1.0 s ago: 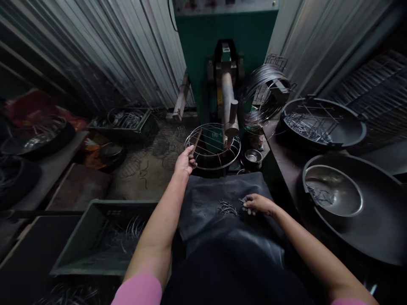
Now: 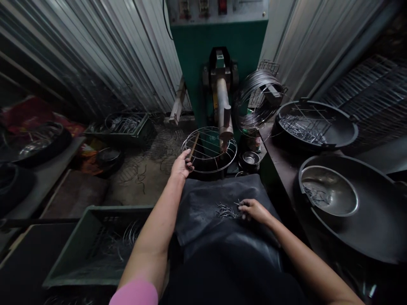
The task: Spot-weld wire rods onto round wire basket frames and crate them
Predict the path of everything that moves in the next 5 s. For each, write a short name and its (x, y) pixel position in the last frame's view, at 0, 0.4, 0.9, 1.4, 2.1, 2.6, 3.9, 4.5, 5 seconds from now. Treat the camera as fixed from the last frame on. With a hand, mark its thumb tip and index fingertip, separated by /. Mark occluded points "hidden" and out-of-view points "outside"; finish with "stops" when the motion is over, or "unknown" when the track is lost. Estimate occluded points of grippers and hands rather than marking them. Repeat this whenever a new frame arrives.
round wire basket frame: (209, 149) (209, 149) (209, 150) (210, 150) (209, 149) (209, 150) (213, 144) stops
small bunch of short wire rods: (240, 204) (251, 203) (259, 198) (261, 193) (259, 196) (263, 197) (227, 161) (229, 160) (229, 159)
left hand: (191, 149)/(187, 155) (190, 149)/(188, 155) (190, 150)/(188, 155) (191, 149)/(188, 155) (193, 150)/(189, 155) (194, 150)/(189, 155) (199, 147)/(193, 146) (201, 146)/(195, 146) (201, 144)/(195, 145)
right hand: (238, 208)/(238, 209) (253, 206)/(248, 203) (260, 200)/(256, 200) (261, 196)/(258, 195) (259, 197)/(259, 198) (260, 197)/(262, 198) (227, 161)/(225, 162) (228, 160)/(227, 161) (228, 157)/(226, 158)

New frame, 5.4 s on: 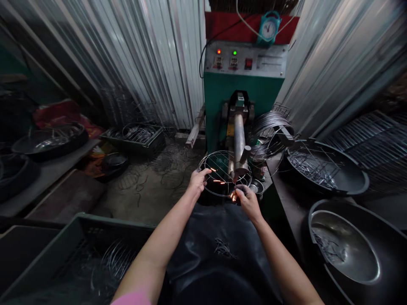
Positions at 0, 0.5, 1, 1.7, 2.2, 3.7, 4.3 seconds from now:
small bunch of short wire rods: (236, 191) (237, 190) (257, 216) (258, 237) (254, 220) (237, 190) (252, 211)
left hand: (211, 171)/(205, 172) (214, 169)/(206, 170) (203, 159)/(204, 164) (203, 167)/(198, 173) (201, 172)/(193, 175) (208, 172)/(201, 175) (208, 171)/(201, 175)
right hand: (236, 189)/(234, 189) (236, 188)/(234, 189) (254, 215)/(253, 214) (257, 240)/(256, 235) (252, 220)/(250, 218) (236, 187)/(234, 188) (252, 216)/(248, 210)

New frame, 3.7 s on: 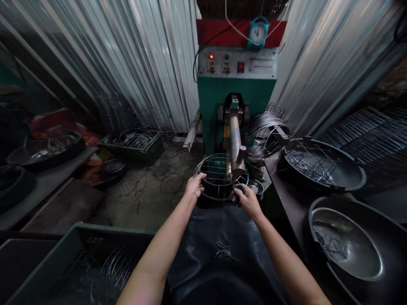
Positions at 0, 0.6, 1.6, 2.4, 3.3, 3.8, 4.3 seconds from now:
small bunch of short wire rods: (235, 191) (253, 211) (235, 197) (235, 192) (250, 201) (257, 233) (246, 201)
right hand: (234, 188)/(233, 189) (253, 216)/(248, 210) (236, 196)/(234, 195) (234, 190)/(232, 191) (249, 200)/(244, 196) (254, 237)/(253, 237) (247, 200)/(241, 196)

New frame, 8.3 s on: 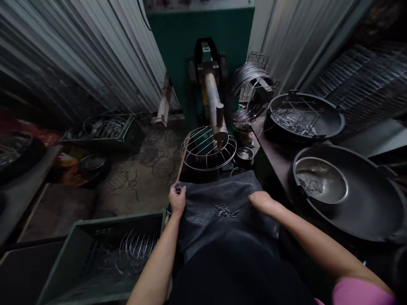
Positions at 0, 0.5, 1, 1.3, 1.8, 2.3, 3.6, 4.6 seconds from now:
small bunch of short wire rods: (250, 198) (250, 189) (249, 189) (254, 191) (222, 163) (222, 160) (248, 187) (250, 185)
left hand: (185, 186)/(180, 183) (177, 155)/(178, 157) (194, 143)/(188, 147) (194, 146)/(189, 150) (192, 150)/(186, 153) (193, 148)/(186, 150) (193, 142)/(188, 143) (189, 150)/(182, 153)
right hand: (250, 204)/(250, 207) (251, 192)/(246, 190) (250, 194)/(245, 191) (253, 193)/(253, 193) (223, 162)/(222, 163) (221, 158)/(221, 160) (249, 184)/(245, 183) (247, 184)/(248, 184)

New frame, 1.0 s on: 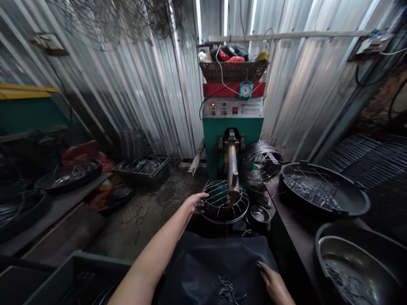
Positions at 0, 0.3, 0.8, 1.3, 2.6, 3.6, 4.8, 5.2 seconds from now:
small bunch of short wire rods: (259, 265) (265, 269) (231, 220) (231, 217) (258, 259) (260, 257) (232, 218) (233, 216)
right hand: (260, 273)/(255, 266) (263, 272)/(263, 271) (231, 219)/(230, 220) (230, 215)/(230, 217) (258, 256)/(254, 253) (256, 255)/(257, 255) (230, 216)/(230, 217) (230, 214)/(230, 215)

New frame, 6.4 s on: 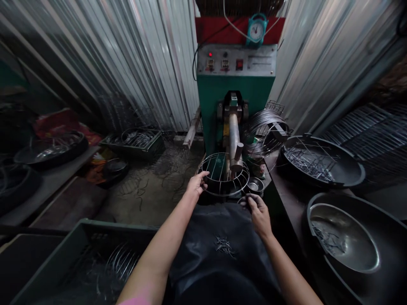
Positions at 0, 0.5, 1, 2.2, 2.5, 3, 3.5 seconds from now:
small bunch of short wire rods: (248, 199) (231, 190) (232, 189) hidden hidden hidden hidden
small bunch of short wire rods: hidden hidden hidden hidden hidden (229, 244) (242, 244)
left hand: (210, 172)/(201, 175) (210, 174)/(200, 175) (208, 173)/(199, 177) (190, 183)/(195, 187) (180, 205)/(185, 205) (186, 209)/(186, 205) (187, 210)/(187, 205)
right hand: (248, 198)/(245, 197) (230, 188)/(228, 189) (230, 187)/(229, 187) (245, 208)/(244, 205) (234, 247)/(232, 243) (230, 246)/(228, 246) (244, 247)/(241, 248)

